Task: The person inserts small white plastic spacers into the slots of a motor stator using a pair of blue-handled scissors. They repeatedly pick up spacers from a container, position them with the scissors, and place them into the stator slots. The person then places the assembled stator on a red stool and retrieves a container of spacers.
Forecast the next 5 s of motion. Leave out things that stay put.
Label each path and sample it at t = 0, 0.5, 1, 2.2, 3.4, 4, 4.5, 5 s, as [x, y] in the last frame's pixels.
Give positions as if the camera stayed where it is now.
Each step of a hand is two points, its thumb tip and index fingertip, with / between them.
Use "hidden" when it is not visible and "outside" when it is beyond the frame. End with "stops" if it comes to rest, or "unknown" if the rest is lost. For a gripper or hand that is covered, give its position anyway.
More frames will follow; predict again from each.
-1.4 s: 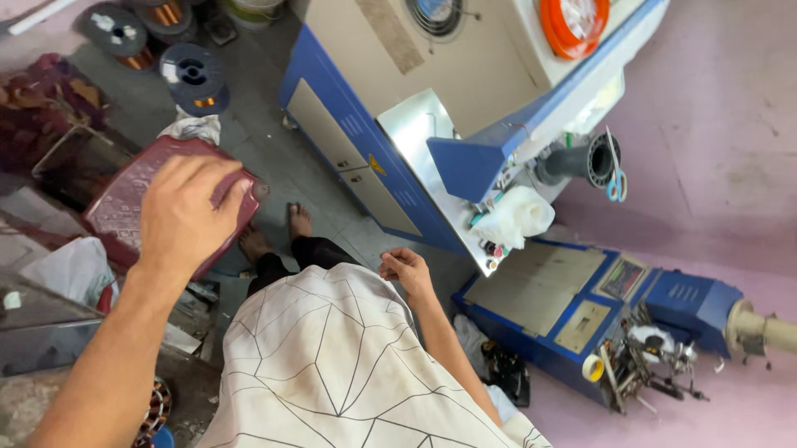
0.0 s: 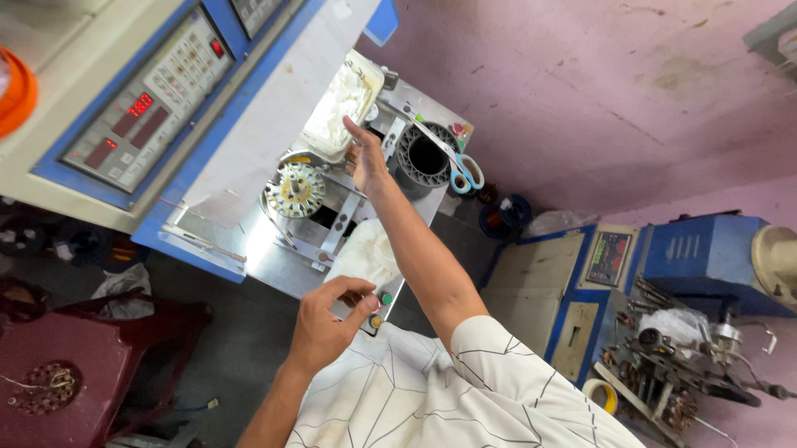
clear plastic container of white spacers: [339, 107] [389, 183] [469, 260] [644, 222] hidden hidden hidden [576, 140]
translucent lid marked 15-BS: hidden hidden [509, 238] [567, 256] hidden hidden hidden [543, 158]
left hand: [375, 299]/[373, 289] [345, 262]/[303, 225] [398, 257]/[400, 223] [527, 221]/[535, 215] unknown
right hand: [349, 122]/[347, 128] [411, 223]/[410, 202] [461, 309]/[471, 262] [599, 226]/[593, 213] outside outside outside outside

